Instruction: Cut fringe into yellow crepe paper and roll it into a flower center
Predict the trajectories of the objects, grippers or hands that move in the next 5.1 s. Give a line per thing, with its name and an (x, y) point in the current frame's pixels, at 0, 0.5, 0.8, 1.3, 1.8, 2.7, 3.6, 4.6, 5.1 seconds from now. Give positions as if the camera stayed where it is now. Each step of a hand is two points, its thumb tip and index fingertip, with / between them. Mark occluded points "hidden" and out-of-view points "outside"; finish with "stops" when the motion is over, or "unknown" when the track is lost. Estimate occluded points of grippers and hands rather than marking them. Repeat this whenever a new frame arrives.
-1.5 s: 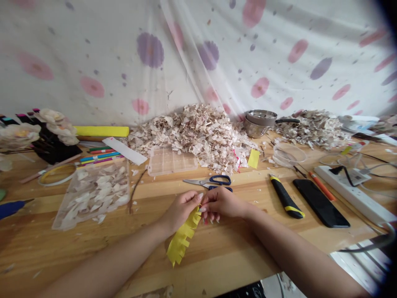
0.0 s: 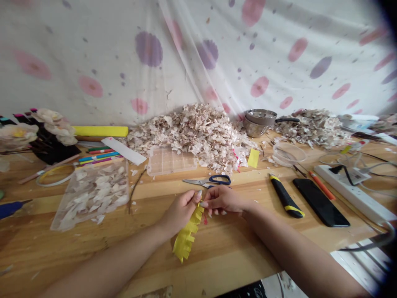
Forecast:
yellow fringed crepe paper strip: (187, 234) (186, 233) (187, 236) (188, 234) (188, 234) (199, 219) (197, 220) (199, 225) (196, 226)
right hand: (200, 208)/(206, 209) (200, 212)/(205, 212) (199, 197)/(203, 215) (199, 205)/(206, 208) (199, 208)/(205, 206) (198, 193)/(204, 204) (202, 183)/(207, 200) (201, 191)/(203, 205) (200, 191)/(202, 204)

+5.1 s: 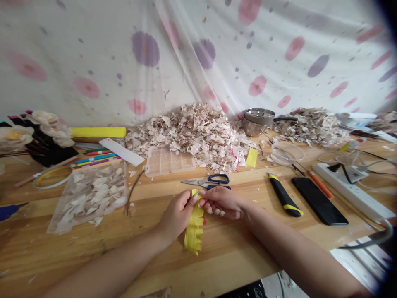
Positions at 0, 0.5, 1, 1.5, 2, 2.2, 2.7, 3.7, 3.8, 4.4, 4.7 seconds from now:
right hand: (198, 191)/(201, 204) (198, 193)/(200, 203) (198, 196)/(200, 206) (203, 198)/(205, 206) (195, 193)/(202, 205) (196, 193)/(204, 205) (196, 191)/(204, 206) (200, 192)/(204, 208) (200, 191)/(204, 208) (201, 198)/(203, 208) (198, 203)/(206, 209)

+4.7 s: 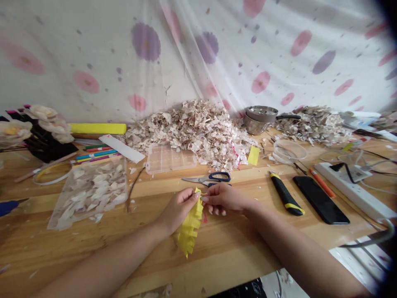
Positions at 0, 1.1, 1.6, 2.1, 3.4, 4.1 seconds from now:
yellow fringed crepe paper strip: (190, 225) (194, 221) (194, 225) (194, 226) (190, 219) (192, 216)
left hand: (203, 193)/(201, 203) (197, 191)/(194, 201) (196, 195)/(191, 208) (198, 197)/(194, 208) (200, 190)/(199, 194) (194, 191)/(192, 200)
right hand: (199, 201)/(207, 207) (204, 188)/(205, 201) (205, 192)/(203, 204) (204, 194)/(201, 204) (203, 199)/(202, 199) (204, 189)/(202, 201)

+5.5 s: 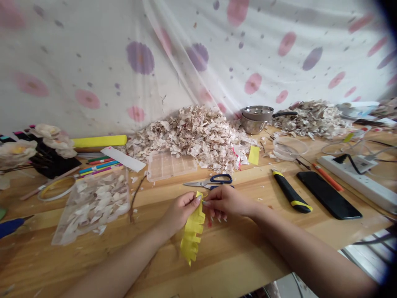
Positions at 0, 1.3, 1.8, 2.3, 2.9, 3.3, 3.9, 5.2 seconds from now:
yellow fringed crepe paper strip: (193, 231) (199, 222) (198, 226) (199, 224) (196, 227) (199, 228) (198, 224) (191, 235)
left hand: (204, 197)/(201, 206) (198, 195)/(197, 205) (196, 199)/(198, 208) (198, 196)/(197, 207) (201, 195)/(201, 208) (202, 195)/(199, 208) (198, 194)/(197, 205) (201, 201)/(199, 214)
right hand: (202, 204)/(209, 214) (205, 196)/(202, 201) (206, 191)/(202, 205) (203, 195)/(204, 200) (204, 200)/(205, 209) (212, 201)/(210, 205) (209, 191)/(209, 202) (205, 201)/(199, 213)

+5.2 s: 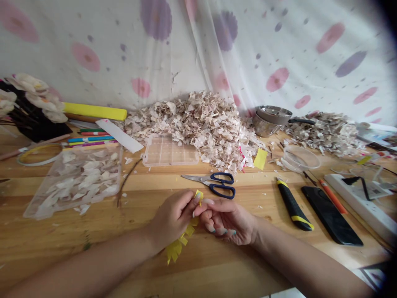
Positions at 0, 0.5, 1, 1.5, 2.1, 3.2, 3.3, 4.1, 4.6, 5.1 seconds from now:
yellow fringed crepe paper strip: (183, 237) (184, 238) (182, 233) (180, 235) (180, 238) (187, 236) (186, 236) (198, 229) (197, 235) (197, 235)
left hand: (199, 199)/(194, 213) (202, 203)/(196, 219) (201, 197)/(195, 215) (202, 201)/(197, 216) (201, 206)/(195, 222) (206, 199)/(203, 212) (206, 199)/(202, 211) (201, 191)/(199, 202) (202, 199)/(199, 211) (203, 199)/(200, 212)
right hand: (205, 202)/(196, 214) (199, 200)/(197, 219) (201, 208)/(194, 220) (201, 204)/(194, 222) (200, 213)/(194, 228) (198, 209)/(203, 226) (202, 209)/(204, 226) (210, 190)/(208, 200) (207, 201)/(203, 210) (207, 202)/(204, 212)

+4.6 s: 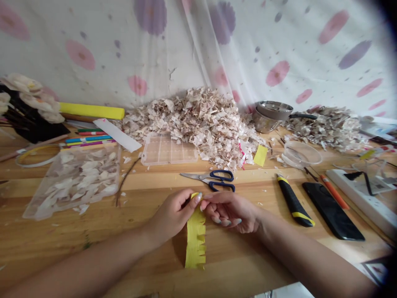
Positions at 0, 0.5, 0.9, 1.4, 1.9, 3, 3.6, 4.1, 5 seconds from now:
yellow fringed crepe paper strip: (196, 233) (196, 233) (193, 232) (191, 233) (193, 235) (196, 236) (200, 234) (197, 250) (184, 249)
left hand: (201, 197)/(198, 209) (202, 197)/(199, 210) (200, 192)/(198, 206) (201, 190)/(196, 201) (200, 196)/(191, 210) (200, 196)/(200, 213) (200, 192)/(197, 207) (204, 198)/(196, 217) (202, 220)/(207, 214)
right hand: (206, 199)/(202, 208) (206, 200)/(203, 210) (203, 199)/(201, 212) (206, 204)/(206, 205) (210, 189)/(217, 202) (202, 196)/(203, 214) (201, 198)/(204, 210) (212, 216)/(204, 212) (209, 210)/(212, 220)

